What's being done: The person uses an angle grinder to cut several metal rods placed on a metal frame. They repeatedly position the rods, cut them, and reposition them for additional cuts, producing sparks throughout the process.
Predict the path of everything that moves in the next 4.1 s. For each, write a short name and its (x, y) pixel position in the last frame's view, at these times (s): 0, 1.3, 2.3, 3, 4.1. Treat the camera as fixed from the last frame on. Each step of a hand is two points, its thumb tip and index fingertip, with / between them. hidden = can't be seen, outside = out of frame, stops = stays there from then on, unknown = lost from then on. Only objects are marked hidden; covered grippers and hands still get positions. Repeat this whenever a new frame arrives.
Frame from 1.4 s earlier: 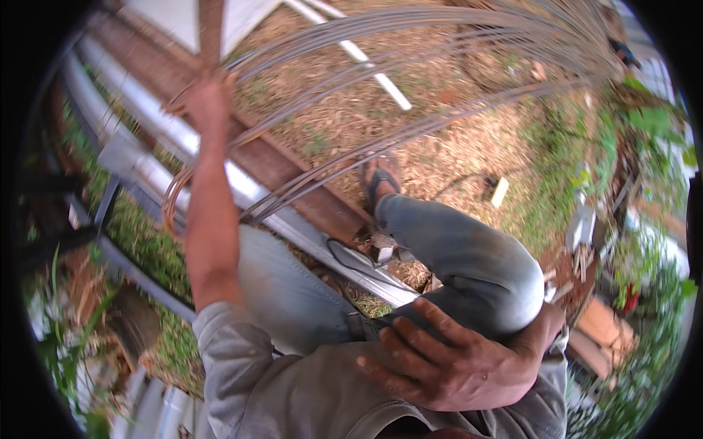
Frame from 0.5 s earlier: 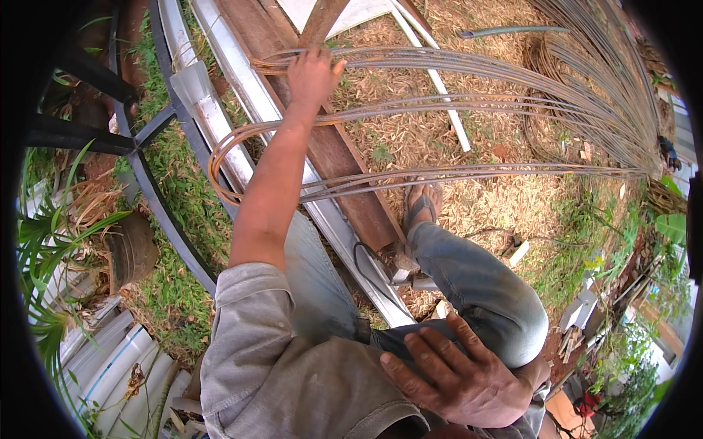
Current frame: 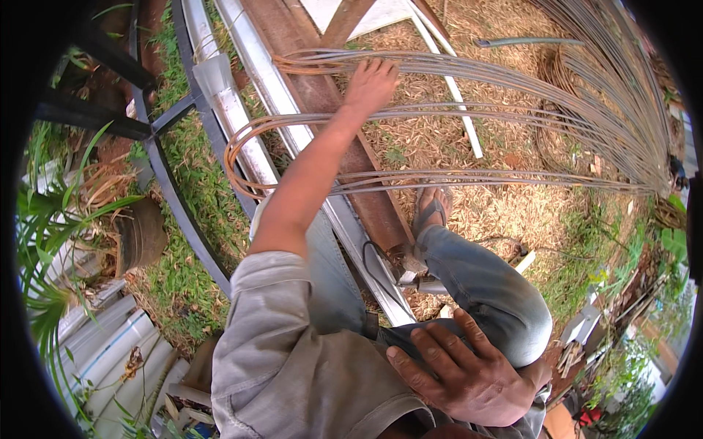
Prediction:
long thin steel rod: hidden (453, 49) (522, 71) (626, 105) (599, 131)
left hand: (387, 78)/(384, 64) (358, 56)/(349, 45) (399, 34)/(363, 18) outside (346, 99)/(295, 101)
right hand: (423, 379)/(395, 352) (447, 376)/(418, 337) (421, 331)/(422, 287) (635, 158)/(603, 115) (593, 91)/(569, 87)

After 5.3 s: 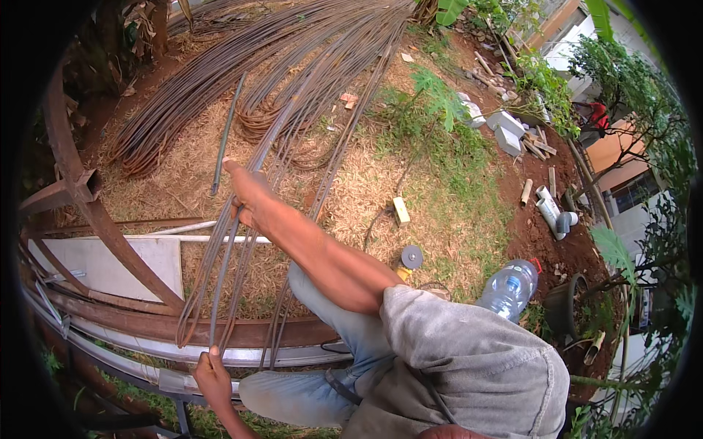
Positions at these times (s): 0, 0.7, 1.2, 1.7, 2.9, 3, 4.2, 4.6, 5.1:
long thin steel rod: (259, 156) (260, 159) (256, 166) (256, 170) (293, 261) (291, 269) (293, 276) hidden hidden
bundle of bent rusty steel rods: (322, 198) (322, 198) (322, 198) (322, 198) (322, 198) (322, 198) (276, 311) (286, 292) (292, 276)
left hand: (211, 348)/(212, 369) (197, 354)/(195, 375) (193, 356)/(193, 378) (183, 361)/(182, 380) (266, 364)/(262, 371) (272, 362)/(268, 369) (280, 371)/(262, 365) (272, 362)/(267, 365) (271, 365)/(263, 364)
right hand: (227, 161)/(237, 185) (235, 163)/(235, 185) (226, 169)/(231, 190) (223, 176)/(222, 194) (291, 259)/(291, 241) (293, 258)/(288, 241) (337, 235)/(339, 226) (434, 234)/(434, 225) (389, 182)/(391, 170)

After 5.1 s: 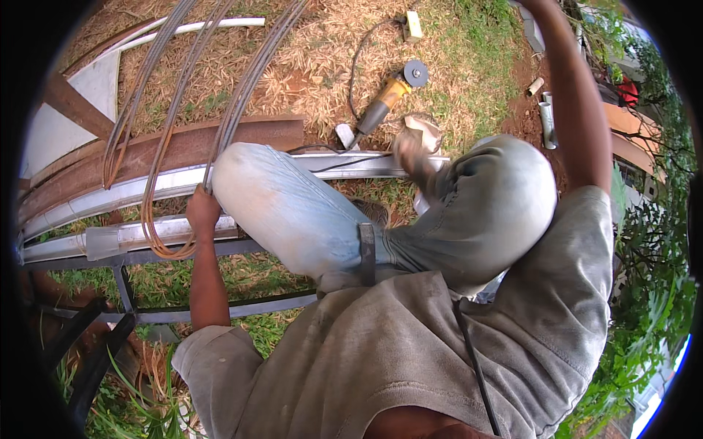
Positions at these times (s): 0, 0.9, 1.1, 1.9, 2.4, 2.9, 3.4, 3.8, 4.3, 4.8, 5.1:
bundle of bent rusty steel rods: (258, 66) (267, 77) (267, 77) (267, 77) (267, 77) (229, 111) (223, 112) (216, 131) (214, 147) (213, 134) (218, 128)
yellow and black angle grinder: (389, 98) (392, 94) (390, 92) (386, 91) (393, 95) (383, 97) (372, 99) (378, 102) (372, 107) (293, 173) (293, 173)
left hand: (216, 192)/(207, 192) (231, 230)/(221, 172) (556, 214)/(465, 135) (497, 263)/(450, 260) (236, 220)/(221, 222) (235, 166)/(222, 163) (226, 163)/(215, 163) (204, 215)/(196, 209) (219, 193)/(211, 208) (213, 200)/(208, 197) (213, 196)/(207, 195)
right hand: outside (373, 95)/(385, 101) (371, 112)/(378, 99) (369, 108)/(371, 97) (372, 94)/(376, 97) (387, 87)/(388, 93) (389, 87)/(392, 91) (384, 93)/(389, 89) (394, 82)/(395, 78) (360, 79)/(386, 70) (217, 174)/(208, 169)

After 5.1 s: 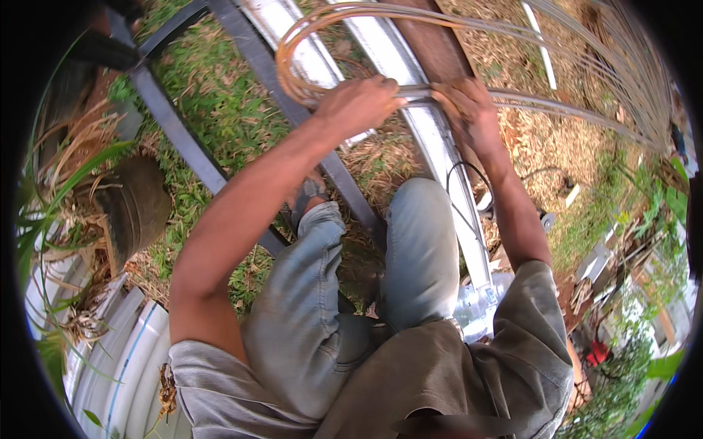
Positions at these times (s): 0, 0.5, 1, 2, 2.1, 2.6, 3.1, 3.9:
bundle of bent rusty steel rods: (511, 99) (509, 99) (526, 105) (508, 98) (509, 97) (511, 97) (499, 99) (503, 101)
yellow and black angle grinder: (544, 222) (530, 220) (523, 218) (516, 215) (517, 215) (517, 215) (551, 271) (509, 308)
left hand: (403, 105)/(387, 93) (399, 110)/(396, 75) (378, 110)/(378, 80) (380, 115)/(373, 94) (381, 113)/(374, 92) (400, 120)/(393, 94) (342, 110)/(345, 95) (382, 107)/(379, 89)
right hand: (433, 101)/(436, 88) (433, 100)/(432, 84) (513, 207)/(524, 214) (494, 212)/(496, 208) (496, 208)/(496, 205) (507, 203)/(500, 208) (538, 268)/(531, 265) (483, 307)/(483, 299)

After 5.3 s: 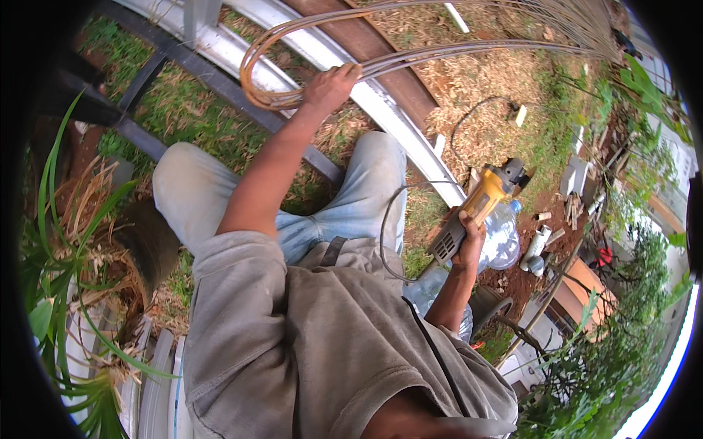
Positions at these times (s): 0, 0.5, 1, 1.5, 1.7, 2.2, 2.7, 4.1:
bundle of bent rusty steel rods: (434, 53) (445, 49) (456, 50) (434, 50) (437, 50) (433, 52) (426, 61) (426, 61)
yellow and black angle grinder: (477, 206) (472, 202) (461, 200) (468, 198) (467, 195) (452, 194) (436, 151) (318, 143)
left hand: (354, 80)/(357, 66) (349, 79)/(351, 69) (352, 80)/(346, 79) (367, 77)/(355, 70) (375, 72)/(350, 67) (369, 77)/(348, 62) (393, 154)/(379, 147) (325, 226)/(325, 219)
right hand: (462, 213)/(459, 209) (452, 215)/(454, 207) (443, 211)/(445, 205) (453, 211)/(451, 205) (450, 208)/(449, 203) (435, 210)/(439, 201) (415, 165)/(415, 156) (295, 147)/(308, 146)

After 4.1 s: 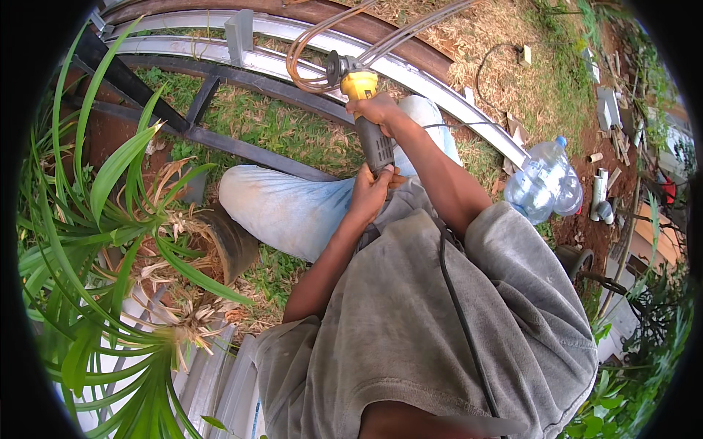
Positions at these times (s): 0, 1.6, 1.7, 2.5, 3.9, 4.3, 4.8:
yellow and black angle grinder: (365, 101) (355, 100) (355, 101) (360, 98) (358, 101) (359, 101) (354, 90)
left hand: (390, 166)/(389, 164) (393, 137)/(389, 134) (393, 136)/(388, 134) (399, 130)/(391, 129) (395, 128)/(388, 129) (395, 130)/(390, 133) (392, 121)/(387, 121)
right hand: (347, 109)/(358, 111) (340, 111)/(349, 108) (339, 111)/(347, 108) (343, 109)/(357, 107) (338, 103)/(342, 103) (344, 108)/(360, 107) (339, 99)/(352, 97)

